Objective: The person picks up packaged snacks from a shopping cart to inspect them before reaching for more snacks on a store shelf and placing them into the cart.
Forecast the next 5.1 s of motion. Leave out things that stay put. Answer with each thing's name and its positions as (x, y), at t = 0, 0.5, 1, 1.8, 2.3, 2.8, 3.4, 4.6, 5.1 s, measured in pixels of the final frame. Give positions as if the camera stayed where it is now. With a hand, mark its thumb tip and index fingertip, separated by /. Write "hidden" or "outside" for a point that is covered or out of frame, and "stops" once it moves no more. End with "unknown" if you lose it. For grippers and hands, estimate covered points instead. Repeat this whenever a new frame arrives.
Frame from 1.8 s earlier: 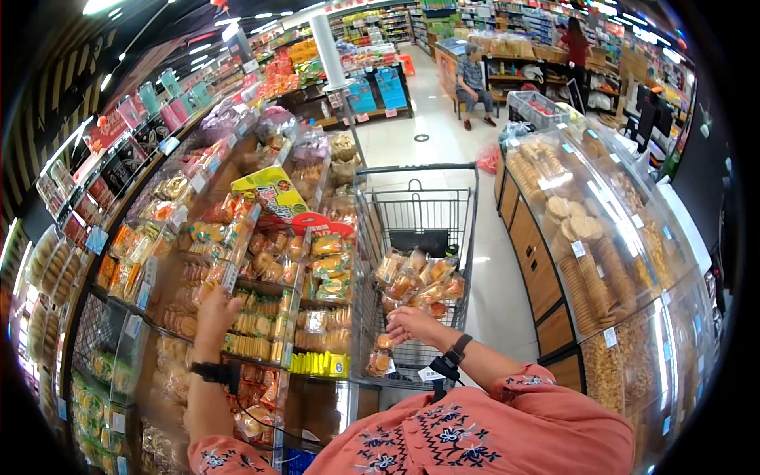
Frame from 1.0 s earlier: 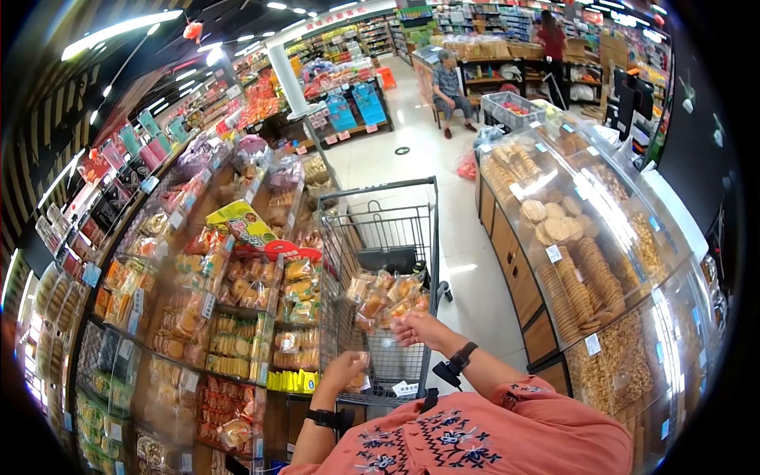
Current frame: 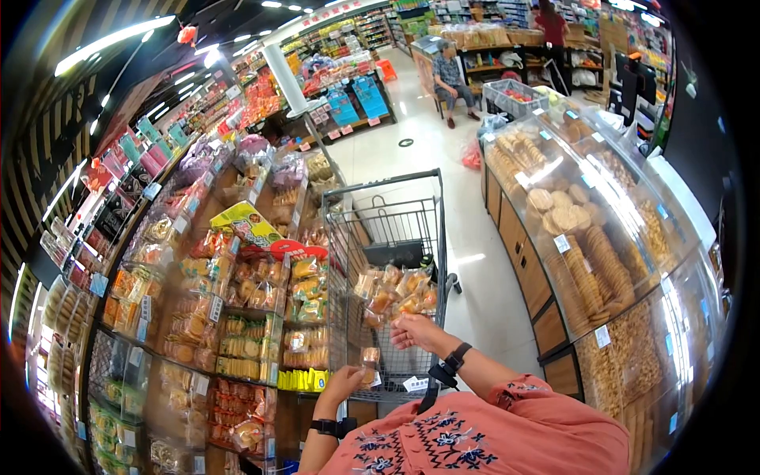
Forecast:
left hand: (364, 372)/(360, 373) (368, 374)/(364, 373) (368, 376)/(363, 376) (361, 380)/(357, 380) (356, 380)/(352, 382) (352, 381)/(349, 382) (353, 383)/(350, 385) (343, 387)/(342, 390) (338, 384)/(338, 386)
right hand: (397, 321)/(393, 328) (403, 322)/(400, 329) (403, 323)/(398, 330) (392, 328)/(388, 335) (383, 331)/(381, 337) (380, 332)/(378, 338) (381, 333)/(378, 339) (367, 341)/(366, 347) (357, 341)/(357, 347)

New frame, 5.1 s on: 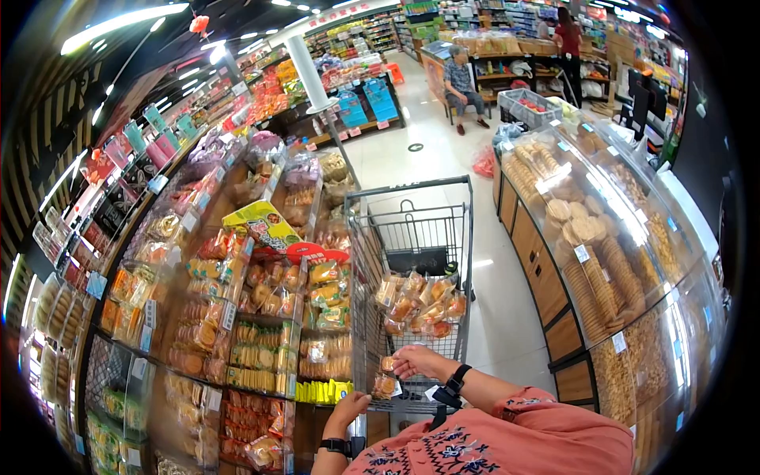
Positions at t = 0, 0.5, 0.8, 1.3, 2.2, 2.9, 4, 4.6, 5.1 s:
bunch of orange-label round snack packets: (384, 385) (384, 385) (384, 385) (384, 385) (391, 394) (392, 376) (396, 370) (380, 375) (363, 379)
gray wire shopping cart: (412, 290) (412, 292) (410, 307) (409, 328) (413, 334) (411, 312) stops
left hand: (369, 397)/(367, 399) (369, 395)/(365, 398) (359, 391)/(358, 389) (371, 389)/(370, 385) (379, 392)/(378, 388) (378, 371)/(383, 365) (359, 376)/(375, 369) (356, 383)/(362, 374) (340, 380)/(349, 370)
right hand: (396, 353)/(394, 359) (392, 350)/(392, 361) (395, 345)/(393, 350) (381, 370)/(384, 369) (382, 382)/(388, 380) (395, 360)/(391, 357) (415, 344)/(413, 350) (387, 353)/(386, 358) (352, 359)/(352, 362)

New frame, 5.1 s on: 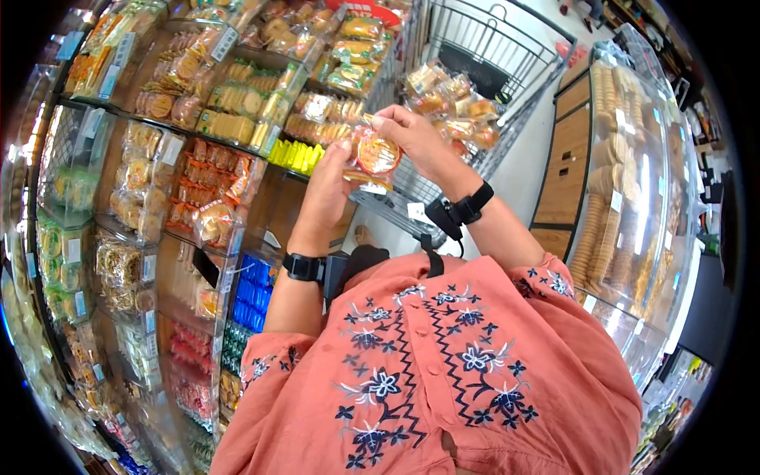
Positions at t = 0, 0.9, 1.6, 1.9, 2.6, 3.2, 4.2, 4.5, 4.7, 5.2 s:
bunch of orange-label round snack packets: (372, 157) (158, 86) (172, 101) stops
orange-label round snack packet: (388, 156) (388, 156) (388, 156) (388, 156) (388, 156) (391, 158) (402, 163) (419, 139) (400, 129) (311, 137)
left hand: (347, 143)/(363, 136) (149, 87)/(138, 81) (164, 103)/(156, 100) (162, 95)/(150, 94) (400, 142)/(392, 132) (387, 156)/(391, 146) (406, 160)/(399, 154) (420, 129)/(419, 136) (393, 117)/(402, 124) (287, 134)/(300, 132)
right hand: (378, 120)/(374, 126) (298, 83)/(299, 85) (295, 104)/(295, 105) (317, 106)/(317, 109) (455, 176)/(452, 180) (458, 189)/(452, 190) (454, 190)/(450, 192) (454, 177)/(449, 182) (445, 140)/(435, 146) (317, 140)/(322, 146)

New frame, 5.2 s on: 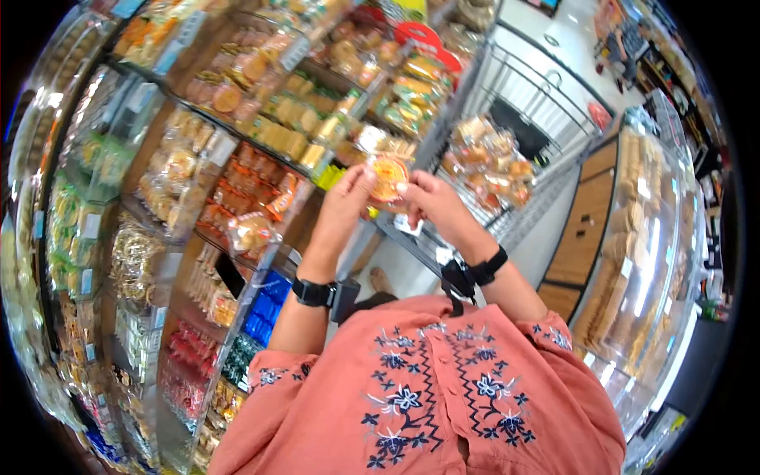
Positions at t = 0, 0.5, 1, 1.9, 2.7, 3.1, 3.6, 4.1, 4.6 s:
orange-label round snack packet: (387, 179) (235, 91) (227, 99) (230, 101) stops
clear packet of pale round crackers: hidden hidden hidden hidden (173, 163) (174, 166) (155, 171) (193, 172) (226, 186)
left hand: (371, 174)/(378, 173) (223, 95)/(222, 86) (222, 96)/(213, 91) (220, 99)/(219, 92) (175, 171)/(156, 162) (173, 170)/(163, 168) (150, 173)/(149, 175) (188, 182)/(187, 176) (178, 181)/(165, 181)
right hand: (401, 188)/(399, 192) (368, 173)/(363, 173) (378, 179)/(375, 178) (354, 186)/(352, 188) (310, 193)/(311, 198) (247, 177)/(253, 183) (222, 185)/(229, 187) (191, 171)/(202, 162) (225, 179)/(231, 171)

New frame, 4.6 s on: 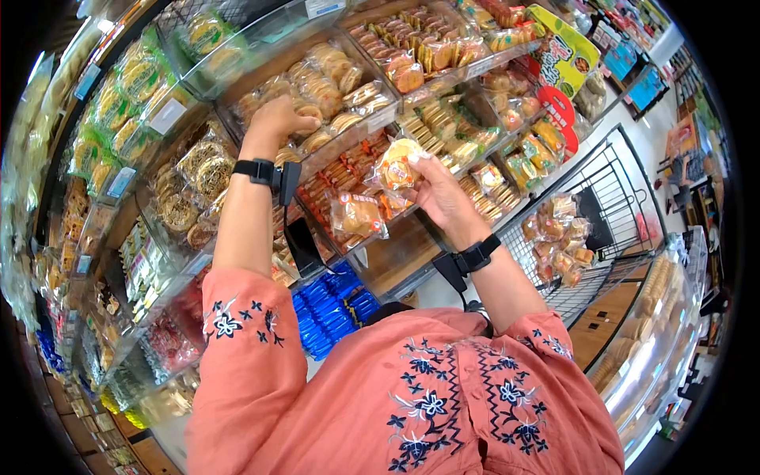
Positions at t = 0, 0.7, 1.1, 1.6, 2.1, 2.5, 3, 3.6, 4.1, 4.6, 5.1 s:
clear packet of pale round crackers: (399, 165) (440, 178) (439, 179) (438, 181) (439, 183) (439, 184) (444, 184) (442, 186) (464, 185) (545, 259) (508, 283)
clear packet of pale round crackers: hidden hidden hidden hidden hidden hidden (300, 118) (297, 101) (354, 95) (550, 236) (509, 266)
left hand: (316, 123)/(291, 113) (324, 126)/(296, 118) (319, 126)/(293, 101) (317, 124)/(297, 82) (315, 127)/(298, 82) (311, 128)/(299, 80) (314, 128)/(302, 82) (303, 106)/(279, 62) (358, 97)/(337, 56) (554, 242)/(540, 207) (514, 275)/(508, 245)
right hand: (413, 159)/(409, 152) (453, 173)/(444, 164) (452, 175)/(445, 166) (449, 177)/(441, 167) (452, 177)/(444, 168) (451, 180)/(444, 171) (456, 181)/(448, 173) (456, 180)/(448, 176) (475, 181)/(463, 176) (557, 258)/(547, 248) (523, 278)/(514, 275)

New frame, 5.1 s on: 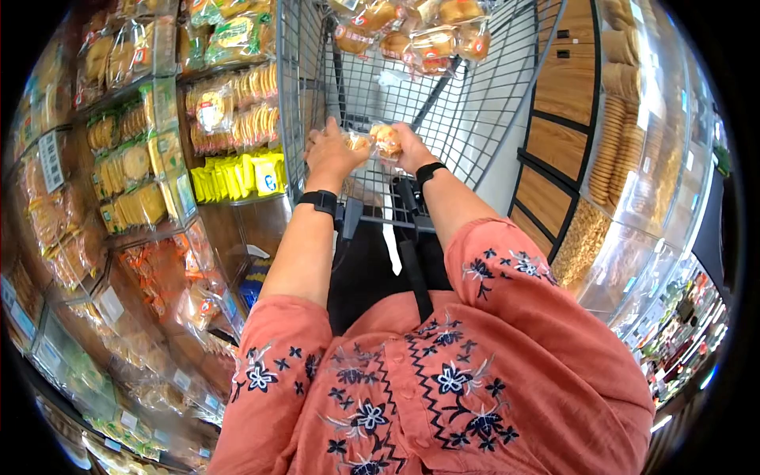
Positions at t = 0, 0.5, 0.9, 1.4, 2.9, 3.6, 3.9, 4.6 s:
clear packet of pale round crackers: (385, 140) (371, 155) (344, 184) (273, 270) hidden hidden hidden hidden
clear packet of pale round crackers: (354, 144) (342, 141) (310, 148) (247, 256) hidden hidden hidden hidden
left hand: (368, 149)/(328, 119) (357, 146)/(328, 127) (348, 148)/(330, 133) (84, 355)/(73, 343) (78, 319)/(80, 311) (85, 320)/(84, 312) (85, 320)/(91, 310) (85, 328)/(86, 318)
right hand: (394, 122)/(379, 130) (372, 134)/(371, 142) (376, 148)/(389, 135) (170, 205)/(179, 183) (106, 351)/(109, 333) (101, 352)/(106, 329) (97, 356)/(105, 337) (102, 346)/(102, 326)

